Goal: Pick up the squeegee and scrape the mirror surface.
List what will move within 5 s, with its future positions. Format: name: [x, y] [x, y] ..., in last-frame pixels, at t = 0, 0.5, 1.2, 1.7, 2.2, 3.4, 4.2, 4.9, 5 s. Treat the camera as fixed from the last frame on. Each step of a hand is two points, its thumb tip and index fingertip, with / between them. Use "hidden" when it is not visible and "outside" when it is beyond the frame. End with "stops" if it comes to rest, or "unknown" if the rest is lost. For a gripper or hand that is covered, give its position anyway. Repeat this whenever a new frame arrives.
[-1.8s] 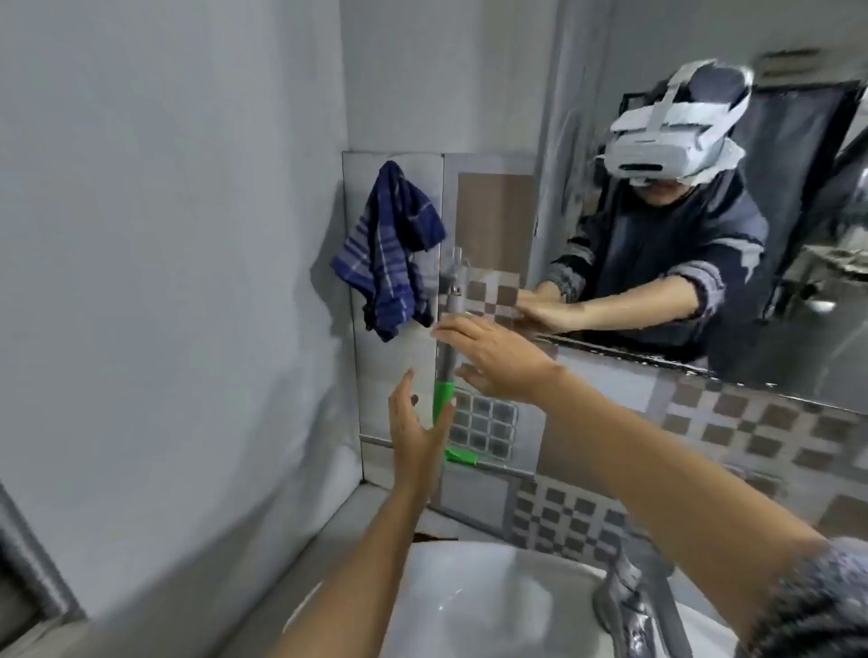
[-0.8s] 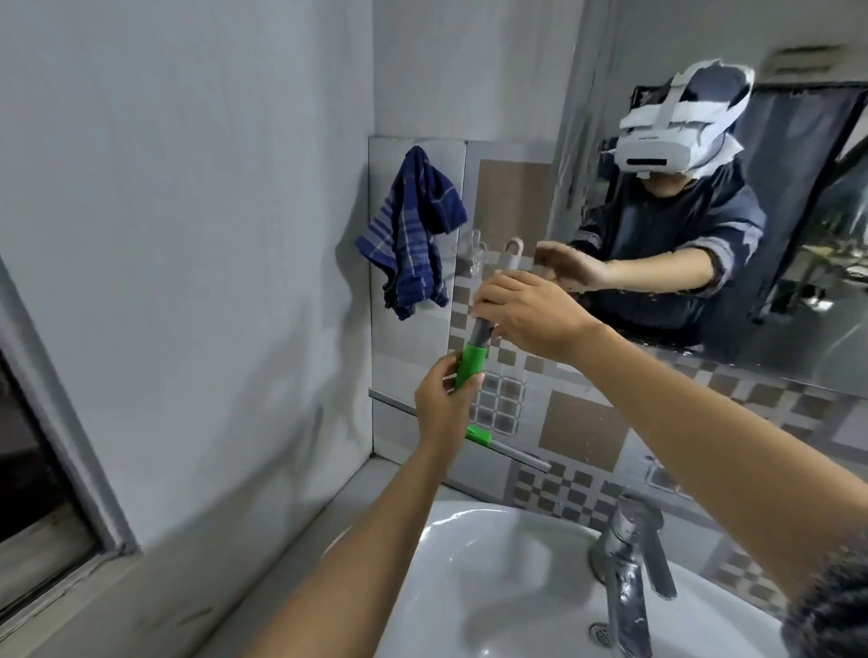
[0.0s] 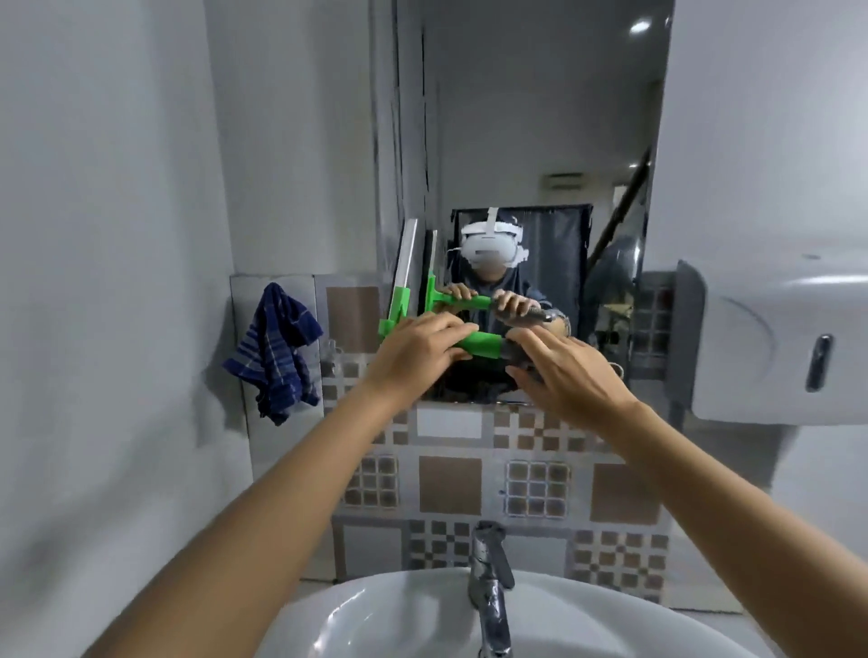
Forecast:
green and grey squeegee: [479, 345] [501, 203] [456, 95] [444, 91] [504, 84] [697, 86] [634, 148] [529, 189] [511, 195]
left hand: [456, 354]/[470, 322] [473, 201]/[489, 173] [457, 259]/[414, 227] [452, 263]/[410, 232] [459, 259]/[410, 230] [459, 265]/[410, 233] [456, 273]/[411, 234] [406, 294]/[390, 236] [400, 296]/[387, 241]
right hand: [509, 368]/[512, 339] [513, 221]/[522, 195] [476, 104]/[469, 82] [464, 95]/[458, 72] [526, 90]/[517, 72] [731, 96]/[720, 86] [641, 173]/[640, 181] [517, 203]/[518, 223] [497, 210]/[496, 230]

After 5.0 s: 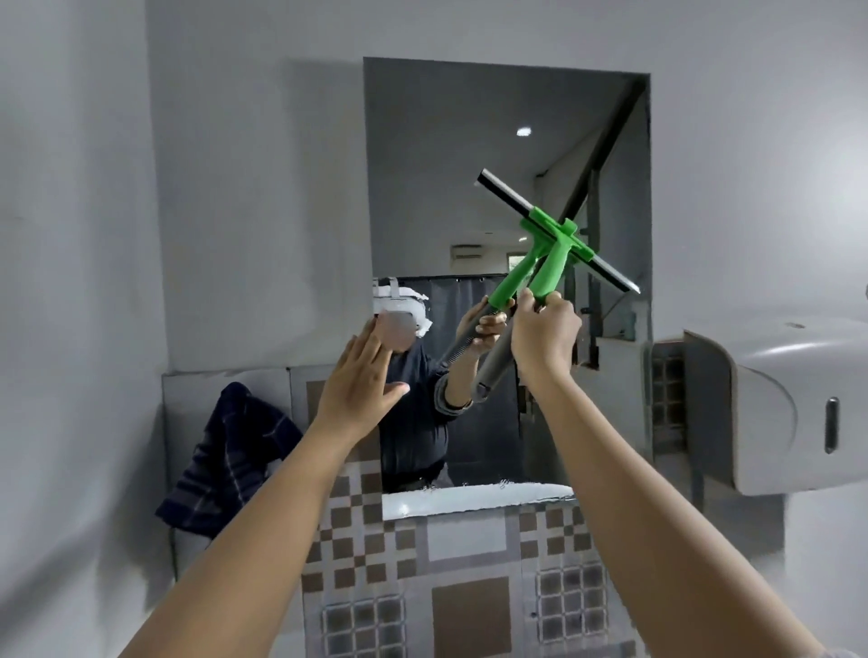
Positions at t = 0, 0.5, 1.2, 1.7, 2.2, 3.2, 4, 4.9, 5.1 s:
green and grey squeegee: [551, 271] [477, 298] [464, 320] [505, 322] [568, 323] [606, 405] [490, 422] [505, 447] [527, 439]
left hand: [406, 386]/[389, 321] [396, 387]/[385, 328] [399, 389]/[385, 331] [415, 416]/[385, 362] [426, 412]/[383, 366] [415, 401]/[392, 327] [391, 363]/[390, 297] [393, 388]/[390, 308] [390, 393]/[392, 315]
right hand: [531, 287]/[525, 307] [458, 307]/[457, 327] [454, 349]/[471, 346] [514, 349]/[525, 325] [593, 336]/[587, 302] [609, 433]/[619, 409] [465, 440]/[465, 454] [493, 480]/[520, 450] [529, 471]/[548, 436]

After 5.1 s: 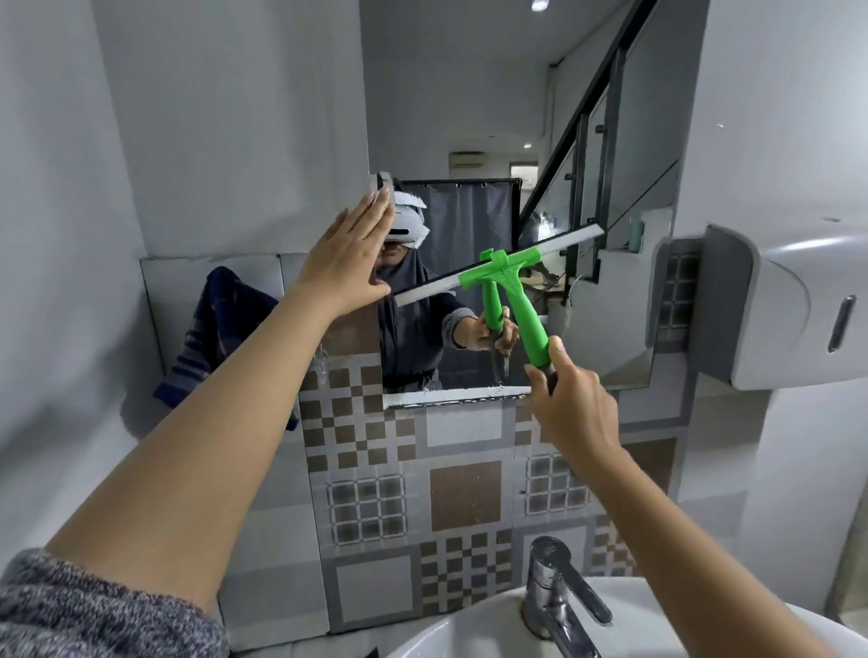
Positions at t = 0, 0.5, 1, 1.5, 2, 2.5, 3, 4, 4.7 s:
green and grey squeegee: [532, 332] [607, 331] [607, 363] [515, 396] [468, 422] [467, 426] [568, 405] [699, 433] [750, 466]
left hand: [389, 285]/[390, 196] [407, 260]/[401, 184] [413, 247]/[404, 173] [406, 253]/[403, 187] [399, 262]/[395, 201] [403, 290]/[394, 234] [438, 322]/[411, 269] [506, 359]/[480, 315] [698, 466]/[718, 420]
right hand: [531, 362]/[553, 330] [618, 363]/[631, 326] [603, 393]/[613, 378] [488, 416]/[483, 435] [447, 450]/[458, 440] [467, 459]/[486, 419] [587, 440]/[585, 397] [711, 471]/[709, 437] [763, 492]/[754, 454]

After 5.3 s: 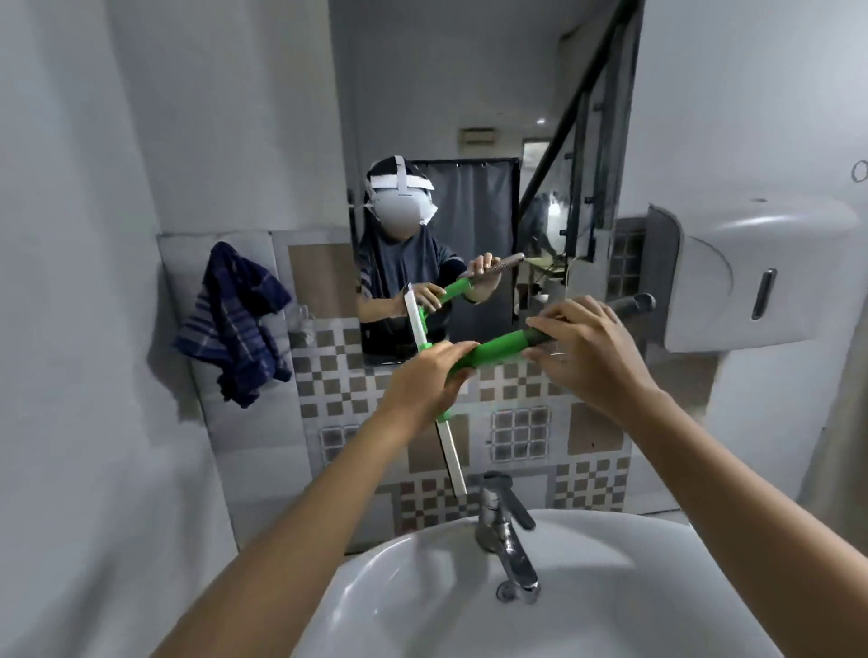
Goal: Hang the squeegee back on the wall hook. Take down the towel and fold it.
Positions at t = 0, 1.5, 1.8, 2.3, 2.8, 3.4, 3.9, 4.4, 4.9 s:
green and grey squeegee: [498, 349] [305, 446] [308, 440] [311, 440] [325, 446] stops
blue plaid towel: [233, 323] [233, 323] [233, 323] [233, 323] [233, 323] [244, 323] [225, 290] [340, 412] [482, 393]
left hand: [476, 362]/[479, 337] [320, 473]/[307, 447] [321, 469]/[313, 441] [324, 468]/[318, 446] [212, 327]/[201, 309] [220, 283]/[214, 256] [195, 263]/[175, 212] [321, 343]/[306, 346] [429, 373]/[429, 357]
right hand: [531, 354]/[537, 322] [308, 435]/[320, 393] [311, 435]/[324, 392] [310, 434]/[321, 392] [281, 315]/[285, 286] [257, 246]/[243, 241] [214, 172]/[193, 170] [330, 257]/[313, 264] [504, 271]/[489, 273]

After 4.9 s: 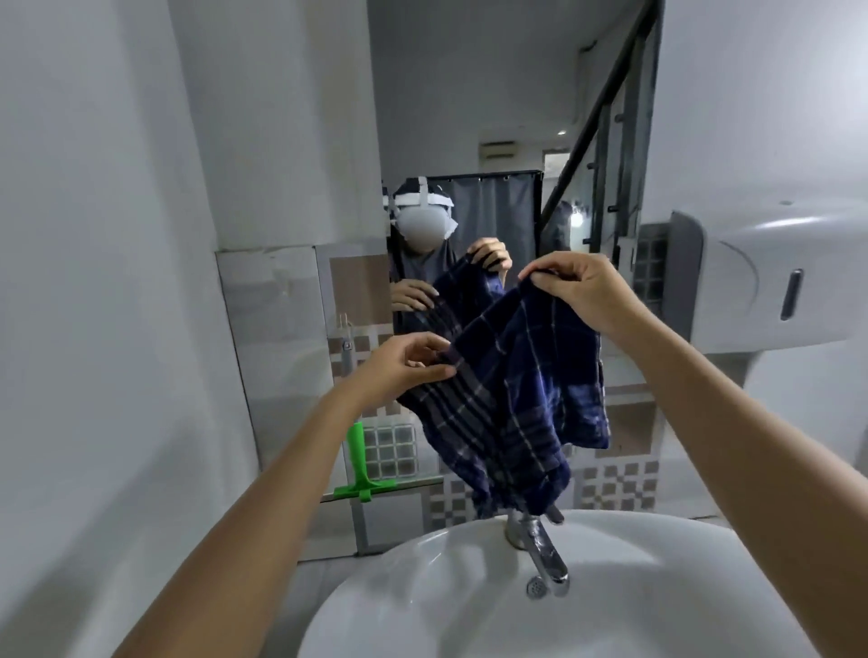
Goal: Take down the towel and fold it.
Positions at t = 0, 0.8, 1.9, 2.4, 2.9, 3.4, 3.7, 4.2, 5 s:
blue plaid towel: [513, 391] [551, 392] [515, 434] [511, 445] [477, 466] [503, 416] [512, 423] [504, 416] [492, 418]
left hand: [464, 369]/[463, 356] [473, 328]/[470, 325] [516, 344]/[515, 334] [498, 366]/[499, 342] [462, 353]/[476, 331] [485, 408]/[496, 398] [499, 393]/[508, 378] [496, 361]/[505, 340] [488, 352]/[502, 336]
right hand: [532, 275]/[518, 278] [603, 301]/[618, 300] [529, 350]/[516, 337] [508, 355]/[507, 346] [500, 361]/[491, 365] [501, 320]/[497, 327] [528, 322]/[524, 329] [529, 369]/[517, 336] [518, 365]/[514, 342]

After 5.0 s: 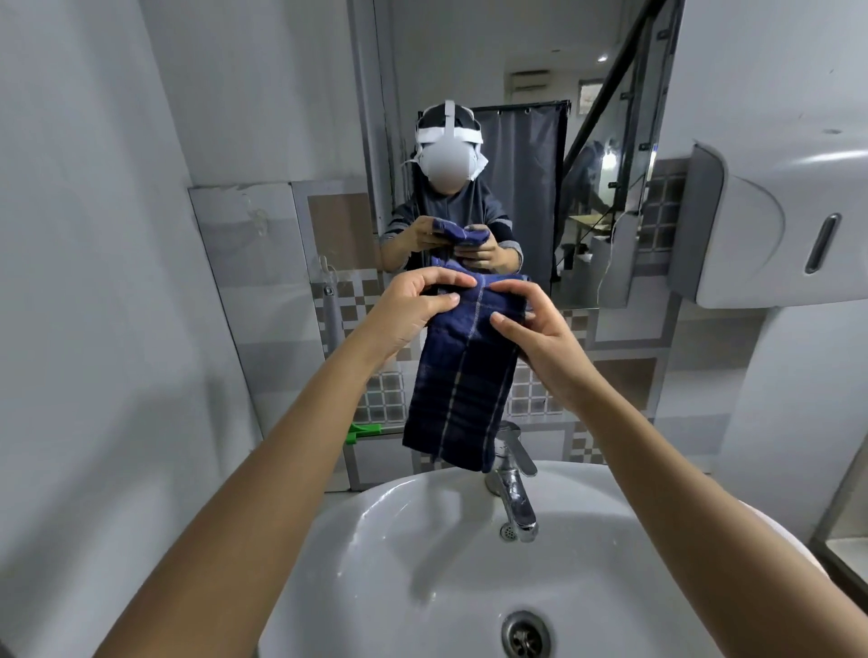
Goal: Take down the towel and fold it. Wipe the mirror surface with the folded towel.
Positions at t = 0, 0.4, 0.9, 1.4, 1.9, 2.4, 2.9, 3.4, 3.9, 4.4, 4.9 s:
blue plaid towel: [464, 369] [521, 359] [530, 372] [494, 365] [458, 365] [462, 326] [448, 227] outside outside [402, 6] outside
left hand: [459, 299]/[475, 282] [496, 344]/[498, 320] [507, 333]/[514, 307] [476, 311]/[479, 274] [441, 314]/[445, 300] [456, 268]/[459, 255] [446, 171]/[448, 150] [403, 116]/[382, 74] [403, 138]/[380, 88] [404, 145]/[382, 87] [403, 135]/[381, 81]
right hand: [490, 315]/[488, 290] [526, 294]/[512, 279] [536, 323]/[532, 301] [510, 342]/[509, 305] [468, 330]/[467, 309] [482, 294]/[504, 261] [471, 197]/[472, 169] outside outside outside outside

